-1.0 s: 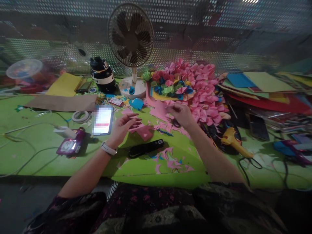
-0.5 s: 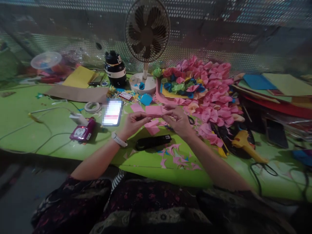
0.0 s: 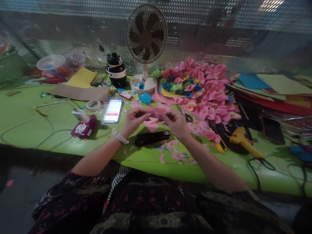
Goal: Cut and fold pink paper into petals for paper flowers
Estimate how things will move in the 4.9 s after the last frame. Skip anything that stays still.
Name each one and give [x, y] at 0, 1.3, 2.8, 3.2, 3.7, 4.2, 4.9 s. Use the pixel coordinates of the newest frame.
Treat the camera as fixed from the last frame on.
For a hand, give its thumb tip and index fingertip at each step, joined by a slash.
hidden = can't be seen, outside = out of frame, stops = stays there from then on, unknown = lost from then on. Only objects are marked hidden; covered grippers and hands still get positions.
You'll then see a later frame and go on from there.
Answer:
pink paper strip: [156, 112] [153, 116] [155, 117] [155, 116] [155, 116] [158, 117] [153, 118]
left hand: [152, 114]/[149, 113] [155, 116]/[150, 106] unknown
right hand: [160, 114]/[162, 117] [160, 116]/[165, 114] [158, 116]/[164, 123] [157, 117]/[162, 123] [158, 117]/[164, 123] [158, 123]/[159, 125] [156, 122]/[162, 127]

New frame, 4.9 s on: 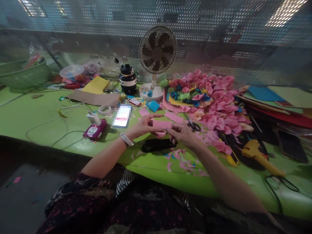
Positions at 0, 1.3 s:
right hand: [164, 129]/[170, 135] [170, 128]/[168, 118]

